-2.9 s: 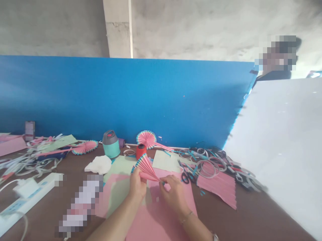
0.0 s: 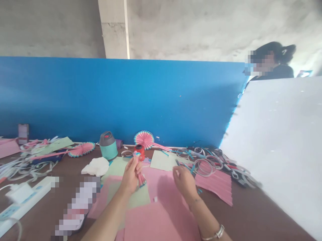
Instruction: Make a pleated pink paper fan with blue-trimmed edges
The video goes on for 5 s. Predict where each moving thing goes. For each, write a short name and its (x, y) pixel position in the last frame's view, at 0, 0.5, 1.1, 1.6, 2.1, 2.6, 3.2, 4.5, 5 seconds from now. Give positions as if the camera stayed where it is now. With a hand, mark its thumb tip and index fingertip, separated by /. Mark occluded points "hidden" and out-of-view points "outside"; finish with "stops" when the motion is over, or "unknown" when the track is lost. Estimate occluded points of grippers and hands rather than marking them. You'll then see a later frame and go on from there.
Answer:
pleated pink paper with blue-trimmed edges: (139, 171) (145, 172) (145, 171) (147, 173) (146, 174) (146, 173) (146, 174) (151, 178) (151, 178)
black-handled scissors: (180, 165) (182, 172) (170, 171) (162, 179) (161, 180) (160, 179) (161, 179) (178, 174) (178, 174)
left hand: (137, 157)/(141, 160) (150, 168)/(152, 165) (152, 166)/(151, 173) (156, 171)/(156, 177) (156, 171)/(156, 178) (155, 171)/(154, 179) (154, 170)/(155, 177) (150, 166)/(149, 165) (152, 167)/(152, 168)
right hand: (176, 172)/(171, 171) (184, 175)/(184, 175) (167, 174)/(167, 163) (166, 187)/(159, 176) (163, 186)/(158, 182) (160, 187)/(156, 181) (158, 185)/(157, 183) (152, 192)/(154, 181) (157, 191)/(155, 188)

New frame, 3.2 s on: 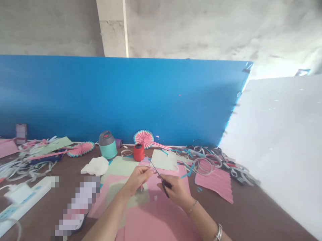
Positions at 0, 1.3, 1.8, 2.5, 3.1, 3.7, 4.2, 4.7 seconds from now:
pleated pink paper with blue-trimmed edges: (146, 173) (151, 177) stops
black-handled scissors: (161, 178) (176, 171) stops
left hand: (154, 169)/(155, 176) (150, 165)/(149, 164) (152, 166)/(152, 167) (148, 164)/(147, 164) (145, 167)/(145, 159) (145, 167)/(143, 165) (142, 162)/(142, 160) (147, 163)/(149, 169)
right hand: (158, 184)/(157, 182) (152, 191)/(154, 180) (157, 190)/(155, 187) (160, 187)/(155, 180) (161, 185)/(155, 177) stops

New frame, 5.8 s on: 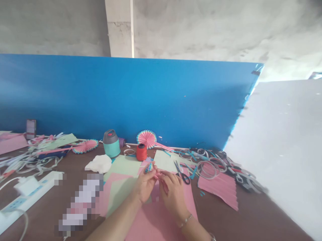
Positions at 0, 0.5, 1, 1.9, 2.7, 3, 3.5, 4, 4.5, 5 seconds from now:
pleated pink paper with blue-trimmed edges: (155, 173) (156, 174) (160, 174) (161, 178) (164, 177) (164, 175) (161, 171) stops
left hand: (156, 171)/(153, 164) (152, 168)/(152, 164) (153, 168)/(154, 166) (154, 169)/(158, 168) (163, 190)/(160, 173) (162, 183)/(161, 174) (153, 170)/(154, 167) (152, 169)/(153, 167) (151, 167)/(151, 163) (150, 166)/(148, 160)
right hand: (164, 182)/(157, 178) (165, 182)/(159, 181) (170, 178)/(165, 179) (171, 183)/(166, 182) (171, 178)/(168, 178) (172, 178)/(168, 177) (168, 179)/(167, 181) (170, 178)/(165, 179) (173, 174)/(171, 174) (172, 174)/(171, 172)

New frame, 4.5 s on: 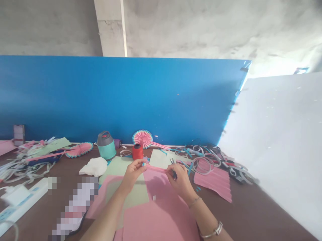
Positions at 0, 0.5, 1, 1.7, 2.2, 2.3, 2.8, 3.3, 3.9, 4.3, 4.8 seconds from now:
pleated pink paper with blue-trimmed edges: (157, 169) (156, 169) (154, 168) (154, 173) (148, 175) (147, 175) (145, 171) stops
black-handled scissors: (174, 164) (174, 164) (174, 164) (174, 164) (177, 171) (177, 170) (170, 164) (163, 175) stops
left hand: (147, 167)/(147, 162) (146, 165)/(144, 160) (143, 165)/(141, 158) (158, 179)/(163, 176) (152, 173)/(156, 174) (151, 172)/(155, 172) (149, 168)/(153, 167) (150, 168)/(153, 167) (150, 168)/(154, 168) (150, 168)/(154, 168) (151, 169)/(154, 174)
right hand: (169, 172)/(167, 172) (169, 172)/(167, 170) (170, 173)/(169, 163) (165, 179)/(160, 173) (177, 174)/(177, 172) (178, 176)/(179, 173) (168, 171)/(168, 161) (163, 183)/(159, 171) (162, 183)/(157, 174) stops

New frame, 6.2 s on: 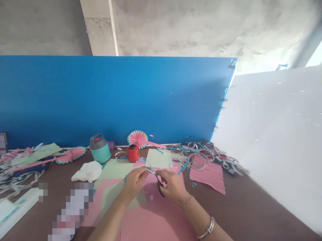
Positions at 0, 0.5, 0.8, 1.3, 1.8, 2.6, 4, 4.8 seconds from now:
pleated pink paper with blue-trimmed edges: (143, 174) (143, 175) (143, 175) (143, 175) (143, 173) (144, 179) (145, 180) (150, 178)
black-handled scissors: (157, 177) (157, 178) (156, 179) (157, 179) (170, 167) (170, 170) (170, 166) (170, 166)
left hand: (148, 171)/(151, 175) (149, 171)/(152, 176) (149, 172)/(153, 175) (149, 172)/(151, 177) (146, 169)/(149, 165) (156, 185)/(158, 173) (131, 168)/(134, 161) (141, 165)/(138, 156)
right hand: (157, 183)/(155, 176) (155, 182)/(156, 177) (156, 182)/(156, 178) (156, 181)/(156, 181) (173, 171)/(173, 168) (173, 173)/(175, 166) (164, 173)/(158, 170) (165, 170)/(162, 168)

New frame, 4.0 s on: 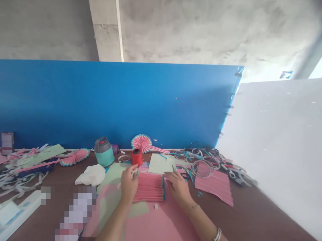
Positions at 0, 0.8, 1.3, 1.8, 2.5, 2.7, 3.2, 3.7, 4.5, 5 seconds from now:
pleated pink paper with blue-trimmed edges: (149, 187) (156, 185) (156, 189) (158, 188) (156, 190) (156, 189) (157, 189) (159, 191) stops
thin white tape roll: (202, 169) (202, 169) (202, 169) (202, 169) (203, 170) (201, 169) (177, 165) (170, 172) (167, 172) (170, 171)
left hand: (135, 173)/(138, 166) (146, 171)/(142, 161) (144, 170)/(141, 165) (146, 171)/(145, 169) (145, 174)/(145, 175) (144, 177)/(146, 178) (148, 177)/(152, 168) (158, 184)/(164, 175) (154, 178)/(155, 181) (149, 173)/(144, 173)
right hand: (169, 181)/(162, 176) (170, 177)/(166, 175) (167, 180)/(163, 176) (170, 175)/(169, 170) (199, 174)/(197, 173) (197, 174)/(197, 172) (173, 171)/(174, 173) (165, 181)/(165, 183) (166, 181)/(163, 181) (172, 179)/(168, 179)

